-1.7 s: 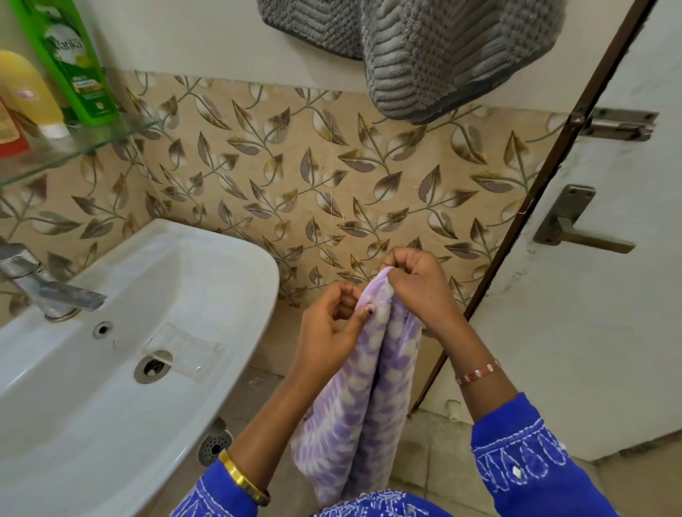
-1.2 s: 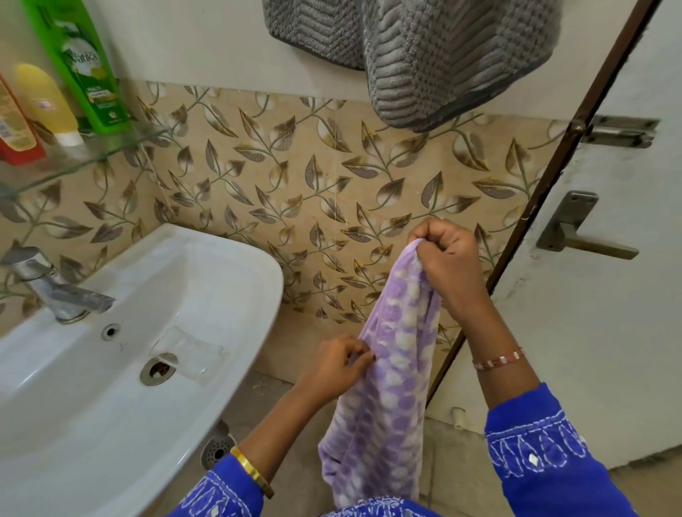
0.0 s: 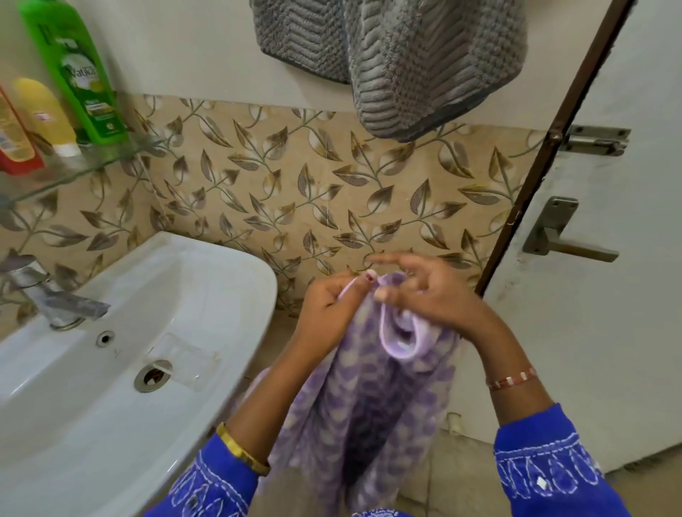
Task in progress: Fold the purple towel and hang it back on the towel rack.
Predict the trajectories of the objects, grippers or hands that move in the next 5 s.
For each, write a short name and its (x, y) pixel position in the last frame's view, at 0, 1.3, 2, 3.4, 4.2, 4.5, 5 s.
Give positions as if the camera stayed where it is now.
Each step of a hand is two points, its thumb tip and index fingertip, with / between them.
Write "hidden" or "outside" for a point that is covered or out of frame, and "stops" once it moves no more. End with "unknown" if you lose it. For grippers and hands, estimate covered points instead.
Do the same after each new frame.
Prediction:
purple polka-dot towel: (362, 394) (355, 364) (376, 368) (359, 364) (345, 417) (348, 426) (357, 412)
left hand: (368, 270)/(359, 308) (359, 288)/(351, 313) (323, 333)/(330, 340) (258, 317)/(255, 334) (344, 337)/(349, 339) (347, 340)/(357, 338) (350, 341)/(359, 337)
right hand: (372, 292)/(368, 270) (390, 300)/(381, 267) (411, 253)/(411, 251) (422, 272)/(425, 274) (366, 325)/(364, 322) (339, 334)/(347, 336) (363, 340)/(360, 329)

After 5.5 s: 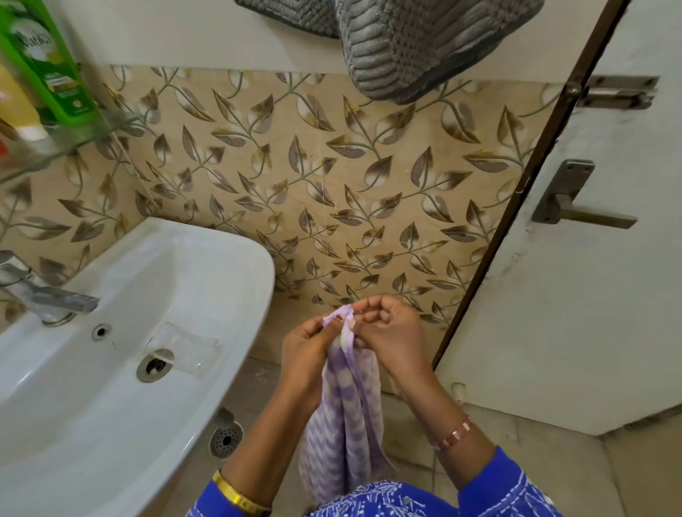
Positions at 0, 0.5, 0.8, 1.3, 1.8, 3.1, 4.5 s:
purple polka-dot towel: (344, 410) (362, 397) (356, 372) (334, 331) (364, 298) (360, 289) (368, 298)
left hand: (347, 319)/(356, 314) (349, 326)/(357, 308) (317, 264)/(327, 248) (245, 243)/(245, 227) (249, 222)/(260, 216) (238, 179)/(239, 184) (400, 151)/(377, 163)
right hand: (348, 319)/(350, 311) (361, 287)/(357, 263) (340, 331)/(341, 302) (414, 294)/(428, 287) (459, 195)/(452, 195) (457, 187)/(462, 178) (369, 171)/(394, 159)

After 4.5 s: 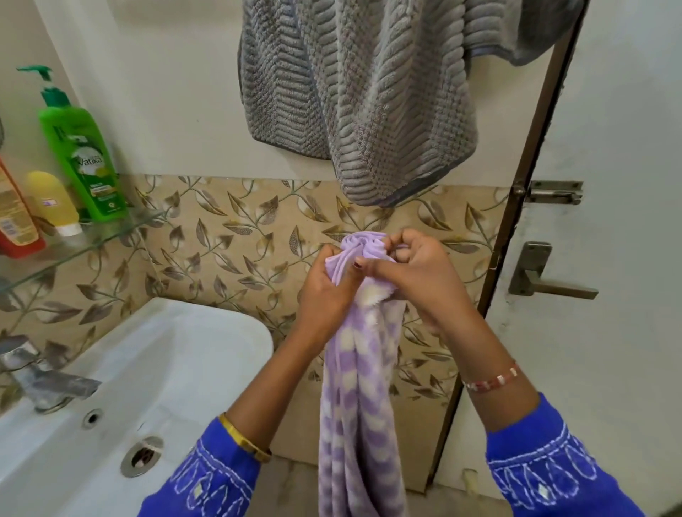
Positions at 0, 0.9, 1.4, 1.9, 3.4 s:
purple polka-dot towel: (362, 373) (344, 382) (333, 305) (338, 319) (354, 306)
left hand: (380, 252)/(365, 255) (336, 331)/(320, 288) (327, 369)/(304, 346) (296, 363)/(281, 344) (341, 385)/(329, 377)
right hand: (359, 263)/(378, 254) (330, 287)/(373, 262) (312, 216)/(357, 191) (344, 199)/(394, 181) (345, 211)/(385, 189)

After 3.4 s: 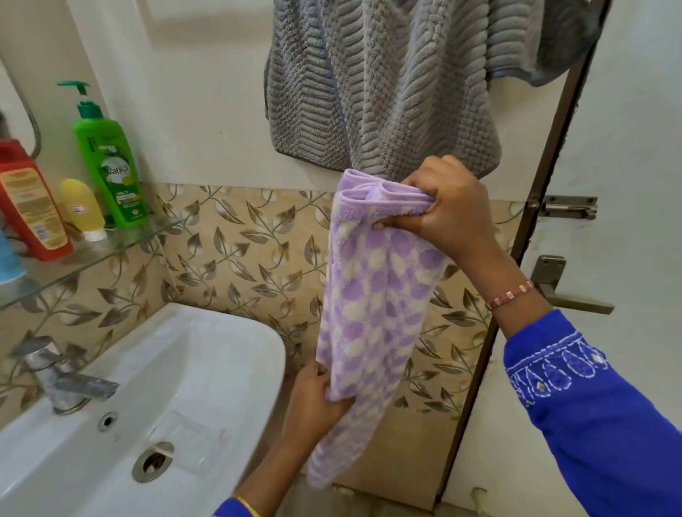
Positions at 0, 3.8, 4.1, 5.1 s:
purple polka-dot towel: (373, 314) (198, 33) (191, 21) (181, 40)
left hand: (357, 393)/(344, 386) outside outside outside
right hand: (370, 222)/(407, 201) outside outside outside

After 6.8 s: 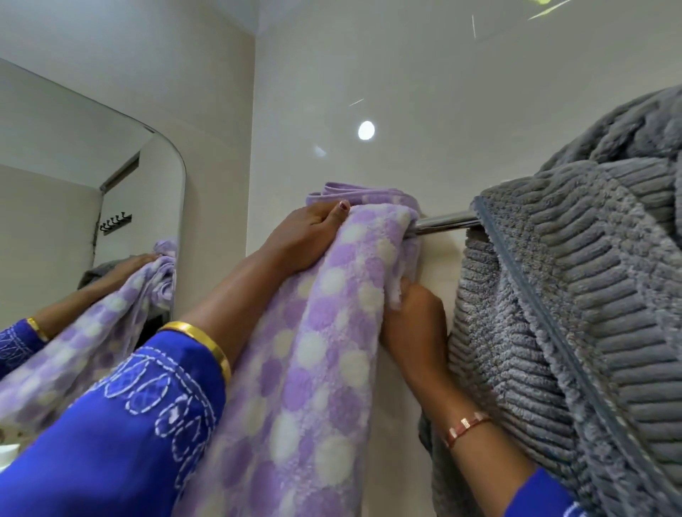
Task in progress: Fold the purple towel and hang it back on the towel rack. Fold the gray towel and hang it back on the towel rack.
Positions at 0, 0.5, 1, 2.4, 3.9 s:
purple polka-dot towel: (314, 352) (315, 355) (338, 375) (329, 404) (348, 360)
gray textured towel: (581, 304) (581, 304) (581, 304) (581, 304) outside
left hand: (343, 202)/(358, 202) (337, 199)/(355, 204) (342, 211)/(354, 215) (317, 336)/(287, 325) (571, 193)/(575, 130)
right hand: (367, 281)/(383, 304) (377, 305)/(380, 276) (368, 356)/(364, 354) (358, 360)/(378, 331) (667, 96)/(652, 73)

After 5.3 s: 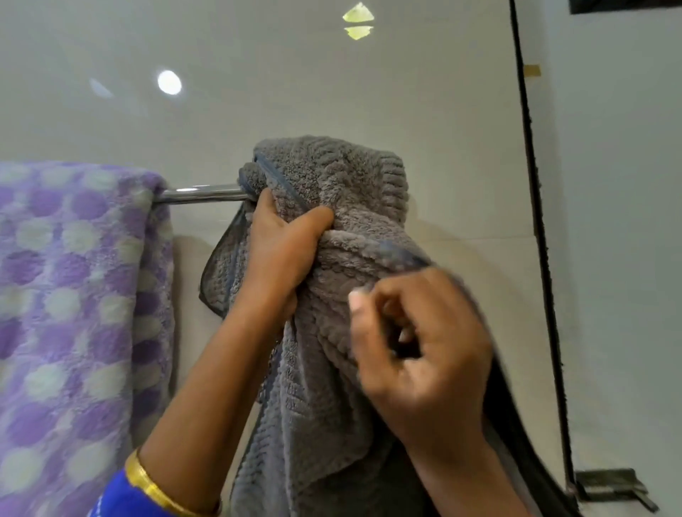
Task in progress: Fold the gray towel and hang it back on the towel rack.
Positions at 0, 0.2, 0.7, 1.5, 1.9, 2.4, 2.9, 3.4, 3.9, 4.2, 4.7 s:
gray textured towel: (346, 325) (369, 344) (333, 318) (296, 395) outside outside outside outside hidden hidden hidden
left hand: (334, 213)/(309, 188) (326, 225)/(318, 190) (329, 280)/(325, 242) (255, 363)/(249, 337) outside outside unknown
right hand: (362, 284)/(372, 308) (347, 188)/(369, 178) (247, 196)/(359, 138) outside/(332, 416) outside unknown

